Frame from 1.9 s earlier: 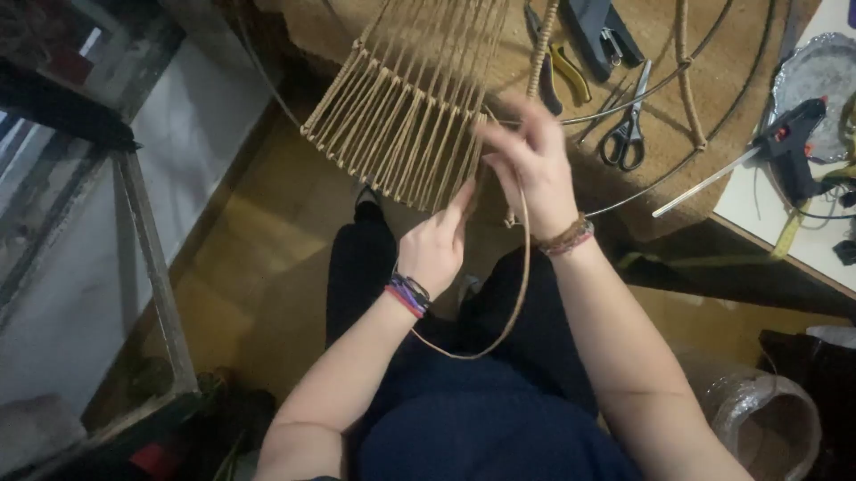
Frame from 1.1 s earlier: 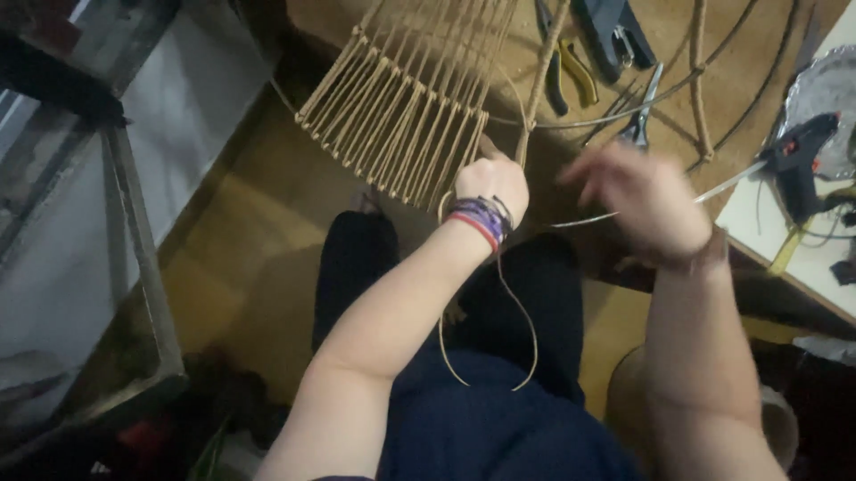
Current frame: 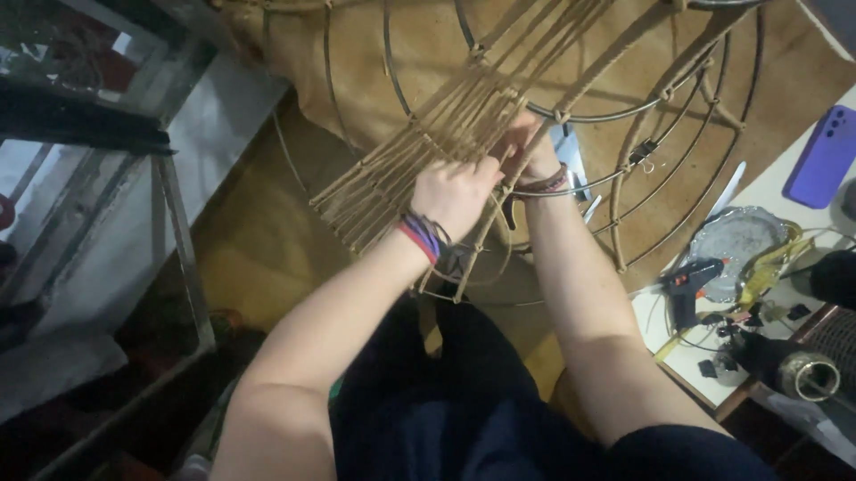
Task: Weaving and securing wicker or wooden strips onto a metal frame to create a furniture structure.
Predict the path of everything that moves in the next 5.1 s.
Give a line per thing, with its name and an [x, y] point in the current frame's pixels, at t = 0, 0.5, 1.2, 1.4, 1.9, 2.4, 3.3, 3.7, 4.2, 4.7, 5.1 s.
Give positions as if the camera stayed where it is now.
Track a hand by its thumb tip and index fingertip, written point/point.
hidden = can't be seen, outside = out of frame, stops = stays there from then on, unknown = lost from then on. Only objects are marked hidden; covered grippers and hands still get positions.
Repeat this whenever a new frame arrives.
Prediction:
tan wicker strand: [498, 220] [488, 230] [452, 303] [432, 279] [495, 336] [515, 331] [521, 224] [543, 184] [516, 275] [477, 353] [498, 336]
left hand: [499, 173]/[487, 172] [499, 198]/[493, 203] [449, 295]/[446, 302] [431, 260]/[430, 255] [442, 261]/[469, 221] [486, 244]/[491, 213] [542, 170]/[544, 168] [540, 207]/[526, 220] [485, 246]/[484, 263] [475, 251]/[502, 220] [508, 233]/[538, 188]
right hand: [499, 117]/[499, 125] [512, 235]/[486, 226] [555, 259]/[525, 227] [585, 282]/[562, 272] [536, 297]/[539, 289] [538, 164]/[526, 155] [566, 144]/[598, 106] [619, 147]/[596, 162] [623, 236]/[579, 241] [541, 330]/[524, 327] [508, 356]/[526, 367]

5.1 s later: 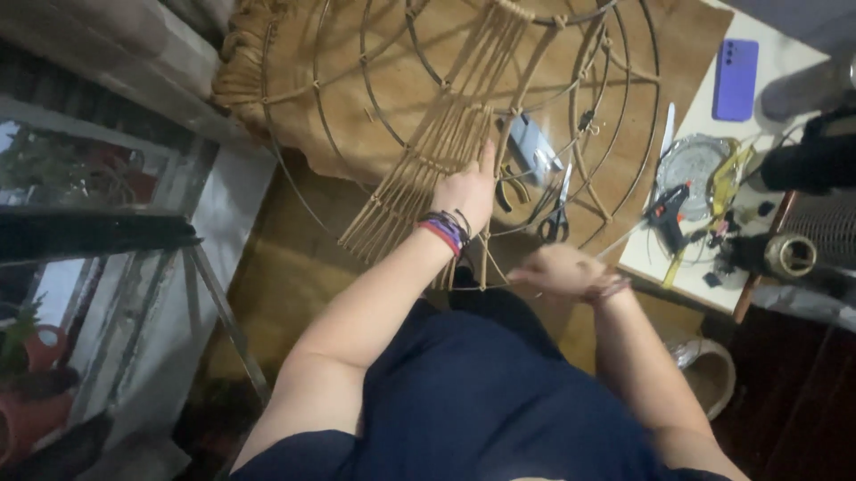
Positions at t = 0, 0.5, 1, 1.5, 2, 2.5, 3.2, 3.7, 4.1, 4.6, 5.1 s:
tan wicker strand: [498, 267] [514, 244] [516, 257] [523, 143] [526, 72] [567, 5] [675, 189] [801, 73] [762, 101] [667, 92] [544, 295]
left hand: [479, 182]/[489, 137] [491, 184]/[485, 130] [480, 182]/[485, 126] outside/[549, 1] [563, 1]/[536, 24] [533, 110]/[531, 115] [501, 118]/[523, 66] [537, 97]/[542, 82] [545, 102]/[563, 27] [549, 69]/[582, 67] [473, 158]/[495, 164]
right hand: [510, 276]/[531, 287] [503, 102]/[483, 105] [483, 85]/[488, 94] [548, 3]/outside outside [541, 54]/[548, 28] [659, 11]/[653, 4] outside outside [597, 195]/[602, 192] [610, 191]/[607, 170]

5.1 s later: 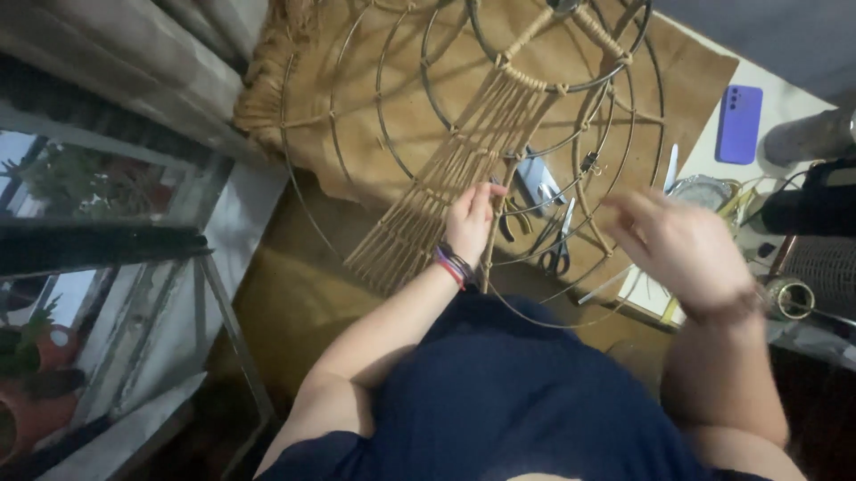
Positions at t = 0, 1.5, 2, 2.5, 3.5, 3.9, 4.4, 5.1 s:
tan wicker strand: [548, 322] [518, 257] [521, 145] [514, 131] [493, 207] [483, 214] [478, 222] [480, 197]
left hand: [483, 186]/[505, 193] [496, 202]/[501, 176] [498, 188]/[497, 134] [476, 201]/[480, 209] [477, 253]/[485, 218] [472, 246]/[468, 233] [489, 261]/[478, 230] [472, 221]/[470, 201]
right hand: [615, 220]/[612, 199] [490, 172]/[510, 144] [518, 161]/[510, 116] [501, 171]/[522, 100] [502, 133]/[521, 102] [524, 183]/[518, 182] [487, 199]/[483, 191] [496, 170]/[503, 176]

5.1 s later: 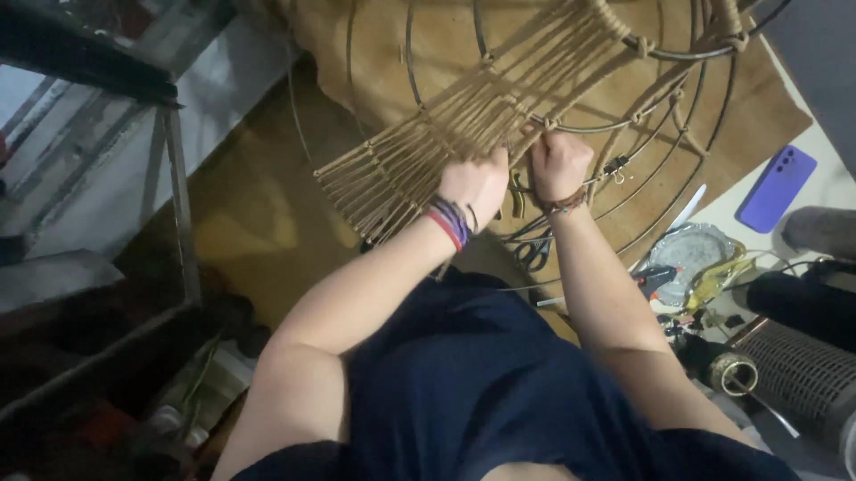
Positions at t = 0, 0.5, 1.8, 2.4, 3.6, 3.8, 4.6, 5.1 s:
tan wicker strand: [508, 154] [455, 190] [409, 274] [445, 210] [448, 202] [450, 201] [439, 269] [419, 213]
left hand: [489, 174]/[497, 153] [414, 208]/[399, 238] [425, 237]/[436, 220] [431, 244]/[443, 209] [463, 253]/[465, 229] [446, 222]/[452, 227] [453, 199]/[463, 221] [407, 227]/[421, 227]
right hand: [536, 132]/[540, 142] [540, 147]/[540, 131] [494, 129]/[510, 137] [487, 136]/[512, 130] [456, 201]/[450, 195] [463, 189]/[443, 203] [442, 269]/[433, 265] [458, 207]/[463, 200]

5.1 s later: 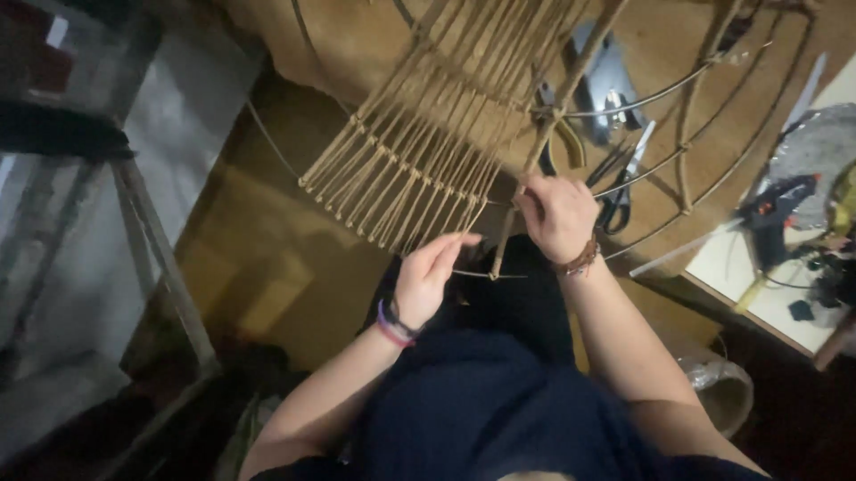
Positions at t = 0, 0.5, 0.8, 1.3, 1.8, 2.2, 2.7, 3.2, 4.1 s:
tan wicker strand: [471, 224] [463, 221] [464, 223] [459, 231] [470, 246] [469, 251] [457, 258] [456, 265] [462, 254]
left hand: [461, 247]/[478, 240] [454, 249]/[469, 259] [456, 248]/[471, 258] [453, 254]/[461, 264] [474, 239]/[476, 236] [482, 254]/[486, 248] [447, 269]/[456, 277] [462, 277]/[465, 285] [461, 252]/[463, 235]
right hand: [517, 197]/[522, 186] [522, 150]/[512, 127] [519, 147]/[509, 126] [519, 210]/[521, 192] [476, 260]/[472, 254] [471, 264]/[473, 258] [463, 266]/[462, 262] [462, 261]/[469, 255] [463, 266]/[474, 254]

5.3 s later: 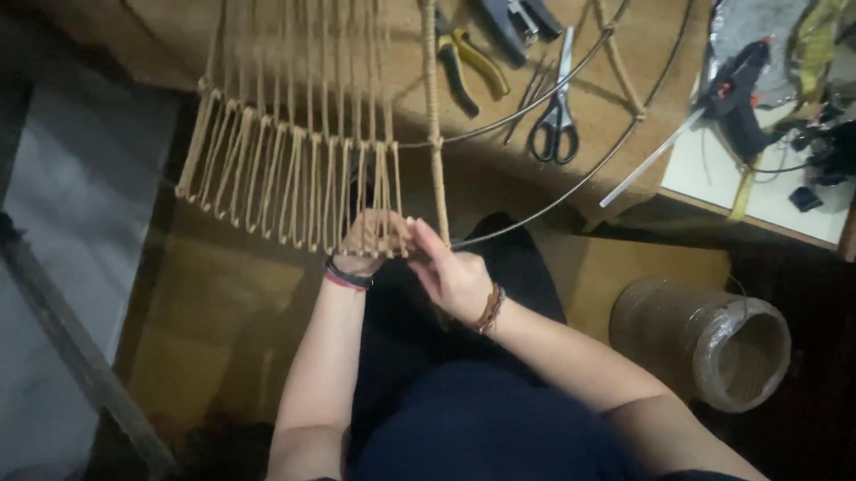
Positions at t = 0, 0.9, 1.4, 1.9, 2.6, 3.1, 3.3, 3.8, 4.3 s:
tan wicker strand: [403, 240] [375, 220] [370, 234] [361, 230] [390, 199] [399, 215] [400, 217] [401, 213] [394, 217]
black binder clip: hidden hidden outside [583, 19] [398, 269] [398, 255] [397, 252] stops
left hand: [403, 245]/[405, 238] [371, 238]/[380, 220] [376, 253]/[378, 235] [361, 232]/[361, 225] [395, 221]/[391, 187] [406, 229]/[411, 193] [412, 230]/[419, 201] [410, 222]/[419, 197] [409, 216]/[424, 190]
right hand: [416, 260]/[418, 217] [565, 112]/[569, 100] outside [580, 43]/[566, 53] [401, 274]/[414, 272] [394, 265]/[402, 266] [394, 262]/[401, 266] [396, 256]/[396, 258] [390, 264]/[392, 258]

